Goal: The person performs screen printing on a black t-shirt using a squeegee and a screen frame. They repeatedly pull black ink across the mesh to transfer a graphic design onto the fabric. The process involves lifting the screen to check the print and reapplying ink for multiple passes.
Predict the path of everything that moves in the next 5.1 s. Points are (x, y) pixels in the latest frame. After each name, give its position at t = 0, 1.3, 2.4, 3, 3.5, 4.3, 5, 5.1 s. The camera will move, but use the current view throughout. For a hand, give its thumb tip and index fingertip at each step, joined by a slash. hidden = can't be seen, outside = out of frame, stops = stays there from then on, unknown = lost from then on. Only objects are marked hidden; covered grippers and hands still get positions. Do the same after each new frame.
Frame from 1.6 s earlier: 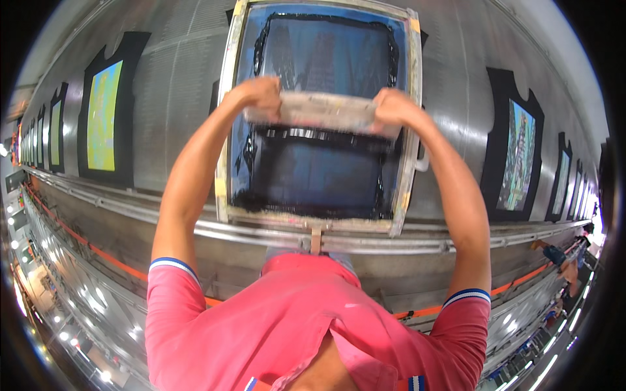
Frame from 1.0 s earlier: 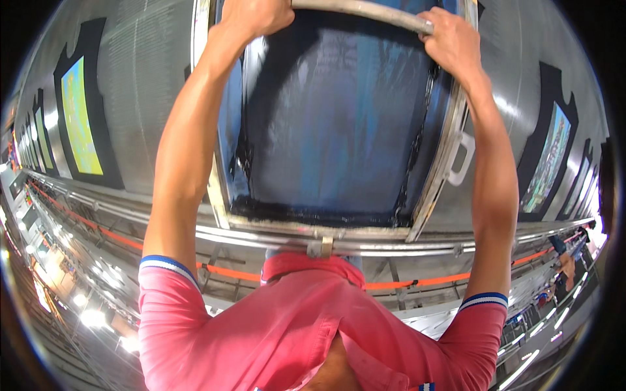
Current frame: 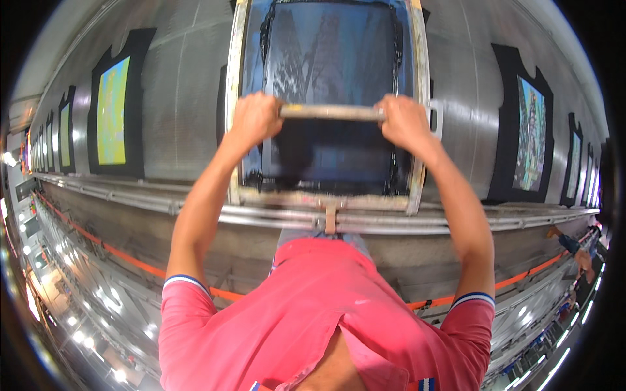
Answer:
wooden squeegee with black blade: (331, 113) (325, 189) (332, 106) (322, 174) (326, 114) (330, 69) (328, 190) (326, 189)
screen printing frame with inked blue mesh: (331, 93) (331, 93) (331, 93) (331, 93) (335, 91) (342, 95) (351, 84) (352, 79)
left hand: (275, 116)/(280, 111) (280, 188)/(286, 182) (276, 106)/(289, 96) (315, 172)/(317, 167) (306, 110)/(306, 109) (321, 67)/(332, 60) (325, 208)/(328, 193) (324, 204)/(327, 191)
right hand: (385, 119)/(380, 109) (379, 196)/(369, 183) (391, 111)/(377, 103) (380, 154)/(386, 131) (432, 111)/(437, 105) (444, 102)/(448, 100) (477, 81)/(479, 80) (481, 81)/(482, 81)

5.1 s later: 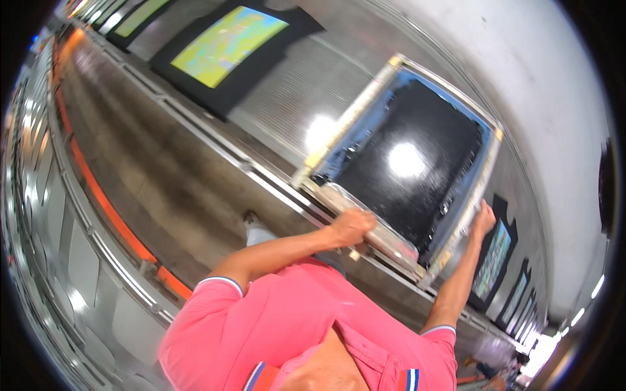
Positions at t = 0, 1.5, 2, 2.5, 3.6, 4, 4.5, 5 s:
wooden squeegee with black blade: (370, 223) (341, 204) (346, 205) (328, 201) hidden hidden (318, 200) (313, 200)
screen printing frame with inked blue mesh: (409, 164) (392, 147) (388, 149) (381, 144) (389, 143) (386, 146) (364, 135) (362, 135)
left hand: (361, 234)/(370, 225) (327, 195)/(339, 193) (332, 193)/(342, 192) (314, 197)/(328, 191) unknown
right hand: (483, 200)/(483, 201) (439, 188)/(436, 185) (434, 188)/(431, 186) (426, 185)/(426, 181) (416, 183)/(418, 178) (415, 182)/(417, 178) (420, 185)/(421, 182) (418, 186)/(420, 183)

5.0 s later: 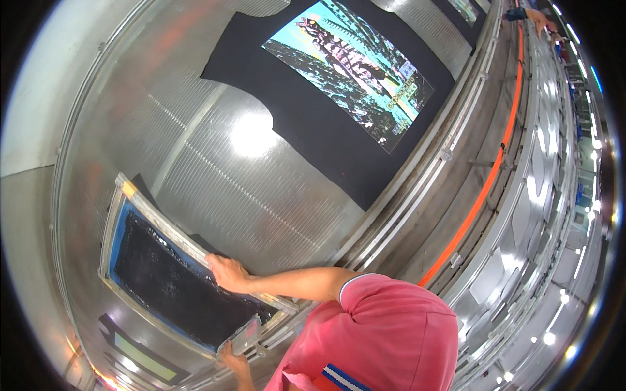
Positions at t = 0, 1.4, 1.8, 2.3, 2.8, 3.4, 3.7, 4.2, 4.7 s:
wooden squeegee with black blade: (242, 337) (228, 315) (188, 311) (118, 241) (185, 298) (216, 327) (138, 270) (153, 273) (244, 334)
left hand: (236, 349)/(229, 342) (217, 329)/(214, 323) (183, 321)/(184, 315) (116, 262)/(113, 257) (176, 315)/(174, 304) (201, 340)/(198, 330) (132, 290)/(129, 281) (144, 293)/(143, 285) (239, 345)/(230, 338)
right hand: (213, 265)/(210, 257) (212, 232)/(212, 224) (199, 289)/(193, 273) (128, 218)/(126, 210) (199, 276)/(194, 276) (236, 309)/(234, 307) (148, 248)/(145, 242) (165, 249)/(159, 245) (267, 320)/(255, 319)

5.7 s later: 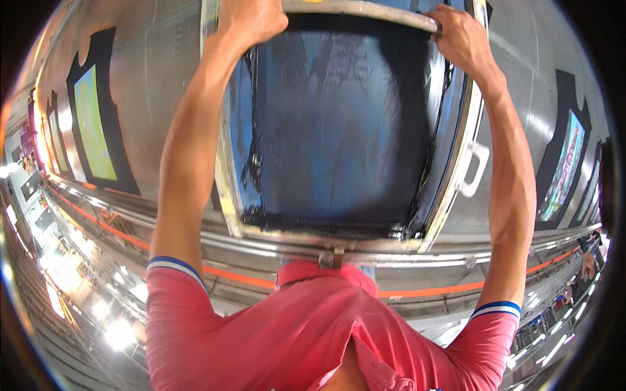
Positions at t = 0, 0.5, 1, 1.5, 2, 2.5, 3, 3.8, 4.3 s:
wooden squeegee with black blade: (354, 10) (331, 226) (349, 117) (431, 16) (328, 229) (342, 182) (334, 65) outside (335, 221)
screen printing frame with inked blue mesh: (342, 106) (342, 106) (342, 106) (342, 106) (342, 106) (364, 99) (353, 96) stops
left hand: (270, 12)/(287, 0) (274, 220)/(289, 204) (270, 114)/(287, 97) outside (278, 222)/(291, 208) (321, 184)/(326, 173) (304, 56)/(308, 58) outside (327, 226)/(340, 210)
right hand: (443, 30)/(428, 17) (391, 233)/(384, 224) (432, 129)/(422, 117) (448, 22)/(450, 17) (390, 235)/(383, 227) (455, 168)/(469, 156) (464, 135)/(471, 126) (490, 153)/(492, 147) (491, 126)/(492, 117)

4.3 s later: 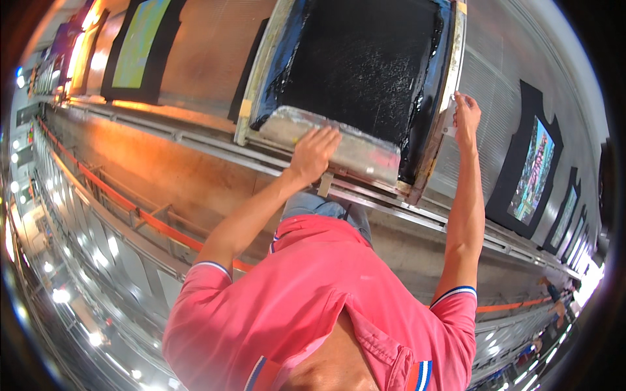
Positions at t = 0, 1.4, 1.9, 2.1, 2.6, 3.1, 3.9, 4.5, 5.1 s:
wooden squeegee with black blade: (333, 145) (474, 206) (480, 242) (483, 244) (481, 234) (479, 226) (280, 239) (165, 306) (126, 264)
screen printing frame with inked blue mesh: (357, 78) (473, 275) (471, 297) (476, 293) (478, 279) (473, 275) (456, 167) (153, 202) (116, 173)
left hand: (325, 149)/(339, 134) (487, 208)/(475, 203) (489, 248)/(498, 227) (493, 252)/(502, 222) (491, 245)/(497, 211) (492, 235)/(492, 216) (275, 246)/(285, 230) (157, 315)/(155, 298) (119, 272)/(121, 257)
right hand: (456, 93)/(458, 94) (441, 351)/(438, 350) (422, 356)/(416, 354) (427, 355)/(422, 353) (434, 344)/(430, 342) (438, 338)/(435, 335) (489, 266)/(496, 258) (188, 199)/(199, 179) (113, 159)/(122, 146)

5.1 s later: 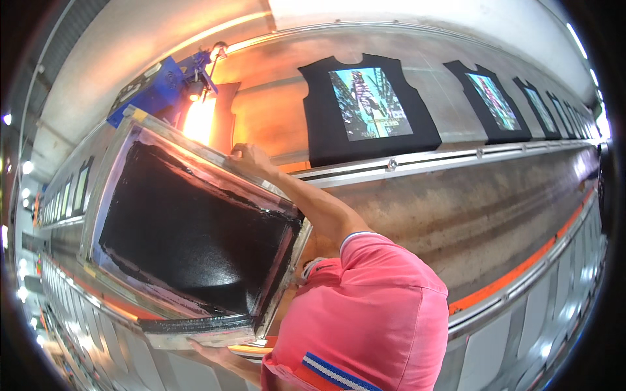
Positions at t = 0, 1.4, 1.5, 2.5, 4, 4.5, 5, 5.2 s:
wooden squeegee with black blade: (198, 332) (104, 259) (103, 259) (99, 265) (116, 180) (128, 180) (119, 173) (135, 167)
screen printing frame with inked blue mesh: (191, 230) (113, 196) (113, 196) (99, 210) (155, 137) (175, 164) (182, 170) (185, 179)
left hand: (188, 339)/(189, 329) (95, 258)/(100, 254) (94, 258)/(100, 254) (90, 266)/(97, 261) (111, 174)/(117, 172) (121, 174)/(128, 173) (118, 171)/(121, 168) (132, 175)/(135, 171)
right hand: (232, 156)/(236, 154) (143, 167)/(145, 166) (142, 168)/(144, 167) (123, 182)/(127, 180) (198, 111)/(204, 116) (205, 124)/(212, 128) (214, 132)/(217, 134) (217, 135)/(220, 136)

